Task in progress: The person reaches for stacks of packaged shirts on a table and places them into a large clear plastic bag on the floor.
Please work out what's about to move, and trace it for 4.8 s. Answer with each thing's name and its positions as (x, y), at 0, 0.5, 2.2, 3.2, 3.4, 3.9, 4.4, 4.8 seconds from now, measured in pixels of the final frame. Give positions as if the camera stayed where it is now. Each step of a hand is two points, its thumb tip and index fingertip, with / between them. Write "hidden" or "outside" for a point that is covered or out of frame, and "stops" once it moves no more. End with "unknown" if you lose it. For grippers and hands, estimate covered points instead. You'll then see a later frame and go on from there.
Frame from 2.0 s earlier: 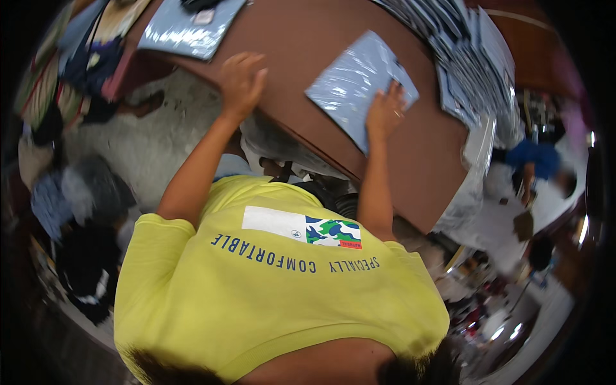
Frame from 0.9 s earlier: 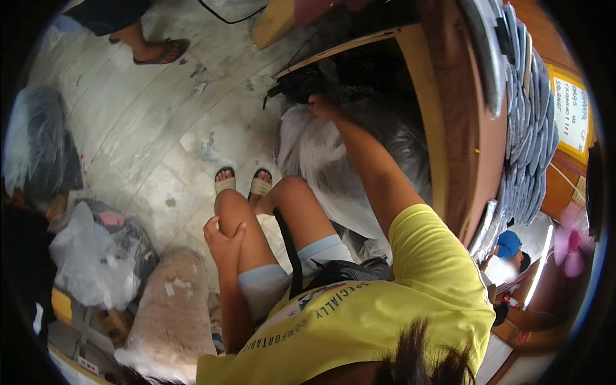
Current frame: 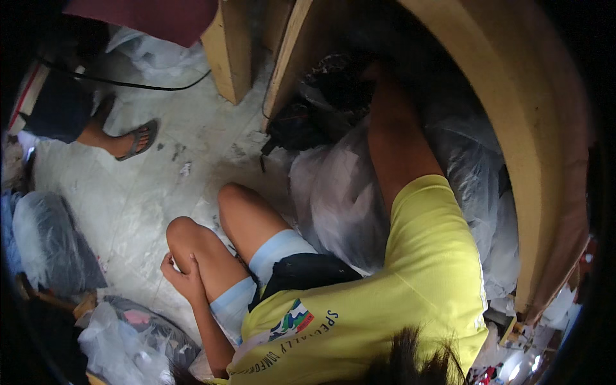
left hand: (187, 255)/(175, 258) (151, 276)/(153, 284) unknown
right hand: (356, 54)/(369, 53) (370, 25)/(380, 27) unknown

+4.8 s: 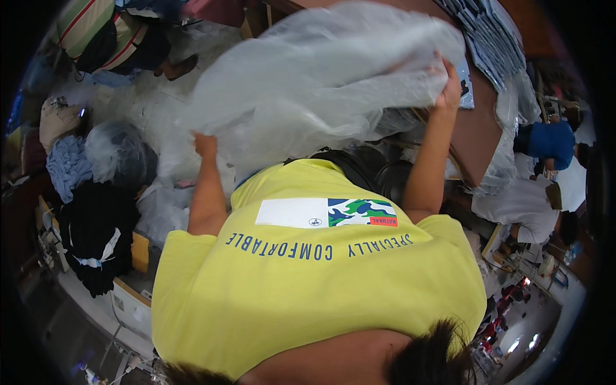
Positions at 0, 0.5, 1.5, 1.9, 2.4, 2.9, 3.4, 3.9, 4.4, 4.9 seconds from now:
large clear plastic bag: (308, 87) (306, 97) (250, 134) (264, 108) (270, 103) (259, 98) (213, 79) (223, 58) (216, 58) (235, 65)
packaged light blue shirt: (462, 85) (462, 85) (462, 85) (462, 85) (462, 85) (440, 73) (332, 82) (248, 91) (242, 98) (242, 98)
left hand: (215, 130)/(194, 127) (266, 159)/(275, 126) (191, 136)/(207, 114) (203, 102)/(169, 75) (189, 57)/(188, 46) (219, 48)/(211, 61) (213, 28)/(207, 43) (201, 31)/(197, 50) (207, 43)/(205, 58) (218, 43)/(218, 59)
right hand: (440, 62)/(430, 50) (314, 79)/(307, 45) (265, 85)/(270, 65) (254, 62)/(245, 53) (341, 144)/(339, 137) (444, 81)/(446, 86) (374, 83)/(365, 81) (263, 83)/(260, 92) (412, 11)/(408, 13) (507, 35)/(499, 41)

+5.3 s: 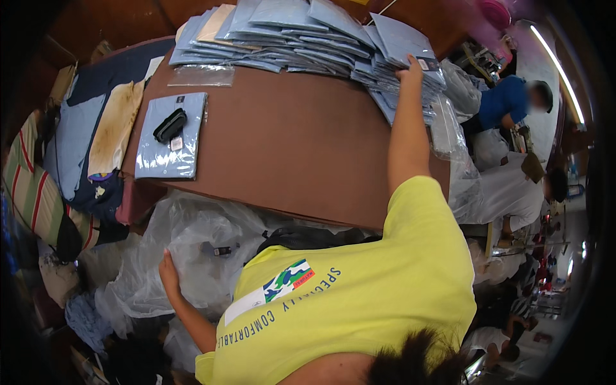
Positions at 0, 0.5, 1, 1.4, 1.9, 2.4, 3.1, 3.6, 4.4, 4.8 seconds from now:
large clear plastic bag: (193, 255) (182, 260) (167, 262) (169, 276) (177, 280) (185, 263) (196, 268) (191, 267) (197, 271) (201, 281)
bunch of packaged light blue shirts: (404, 44) (367, 104) (228, 287) (216, 255) (218, 252) (209, 247) (216, 241) hidden hidden hidden
bunch of packaged light blue shirts: (341, 23) (341, 23) (341, 23) (341, 23) (341, 23) (341, 23) (324, 17) (326, 14) (285, 8) (290, 17)
left hand: (165, 249)/(173, 254) (154, 245)/(160, 253) (145, 250)/(152, 255) (159, 294)/(168, 299) (151, 279)/(165, 273) (143, 289)/(152, 279) (175, 277)/(183, 273) (177, 271)/(187, 266) (183, 269)/(192, 267) (179, 272)/(191, 272)
right hand: (411, 55)/(411, 59) (388, 124)/(382, 115) (243, 262)/(240, 269) (231, 237)/(228, 243) (225, 247)/(224, 246) (217, 233)/(214, 233) (350, 33)/(365, 32) (335, 21)/(357, 27) (300, 10)/(312, 12) (303, 21)/(304, 17)

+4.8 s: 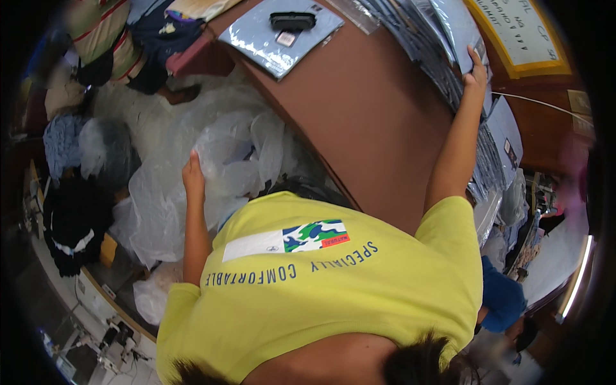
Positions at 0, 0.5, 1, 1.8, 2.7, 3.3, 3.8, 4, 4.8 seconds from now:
large clear plastic bag: (207, 173) (198, 181) (185, 175) (193, 165) (208, 167) (205, 172) (199, 174) (201, 176) (192, 190)
bunch of packaged light blue shirts: (457, 34) (304, 80) (252, 178) (232, 163) (240, 160) (240, 160) (240, 160) (240, 160) hidden
bunch of packaged light blue shirts: (449, 16) (449, 16) (449, 16) (449, 16) (448, 24) (434, 14) (422, 18) (404, 24) (250, 189)
left hand: (193, 151)/(203, 158) (163, 150)/(180, 148) (187, 160)/(204, 160) (154, 185)/(171, 174) (212, 151)/(221, 153) (199, 157)/(208, 158) (196, 155)/(205, 159) (191, 156)/(201, 159) (193, 193)/(203, 195)
right hand: (467, 47)/(468, 45) (315, 105)/(320, 94) (247, 179)/(240, 170) (242, 171)/(243, 168) (454, 38)/(455, 43) (444, 26)/(445, 34) (429, 33)/(426, 31) (408, 45)/(408, 39) (255, 177)/(252, 179)

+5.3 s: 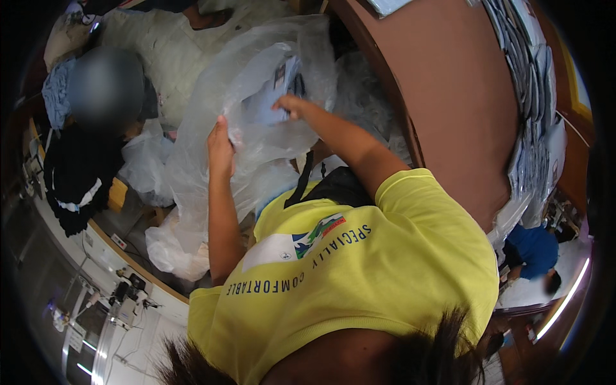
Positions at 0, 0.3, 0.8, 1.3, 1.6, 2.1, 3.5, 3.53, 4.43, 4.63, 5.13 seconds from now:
large clear plastic bag: (245, 120) (245, 105) (246, 99) (245, 103) (247, 103) (238, 116) (242, 107) (238, 106) (233, 111) (241, 105) (246, 97)
bunch of packaged light blue shirts: hidden hidden (564, 91) (554, 81) (553, 82) (342, 95) (284, 90) (284, 90) hidden hidden hidden
bunch of packaged light blue shirts: hidden hidden hidden hidden hidden hidden outside hidden (269, 92) (273, 78) (286, 83)
left hand: (220, 118)/(237, 119) (226, 107)/(239, 106) (235, 90)/(241, 93) (239, 81)/(247, 86) (233, 80)/(239, 87) (215, 100)/(227, 107) (221, 94)/(230, 99) (220, 96)/(229, 100) (216, 90)/(223, 94) (212, 84)/(221, 85) (216, 86)/(228, 89)
right hand: (272, 107)/(271, 103) (264, 116)/(267, 115) (472, 48)/(473, 36) (540, 85)/(548, 79) (564, 141)/(567, 112) (333, 107)/(307, 100) (534, 34)/(535, 22) unknown

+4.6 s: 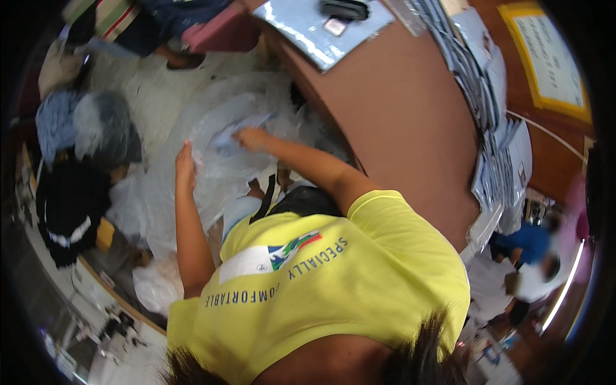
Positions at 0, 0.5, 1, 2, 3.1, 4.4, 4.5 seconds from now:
large clear plastic bag: (212, 159) (216, 152) (217, 151) (211, 162) (223, 161) (194, 179) (200, 167)
bunch of packaged light blue shirts: hidden (500, 78) (487, 85) (248, 142) (253, 144) hidden hidden
bunch of packaged light blue shirts: (520, 159) (520, 159) (520, 159) (520, 159) (514, 144) (247, 132) (251, 154)
left hand: (186, 141)/(194, 141) (190, 143)/(200, 144) (191, 138)/(198, 140) (195, 145)/(202, 148) (196, 140)/(203, 142) (187, 141)/(198, 142) (200, 143)/(208, 148)
right hand: (241, 146)/(234, 139) (461, 49)/(481, 42) (482, 93)/(487, 72) (235, 159)/(223, 149) (524, 160)/(517, 156) (258, 143)/(265, 133) (260, 158)/(264, 148)

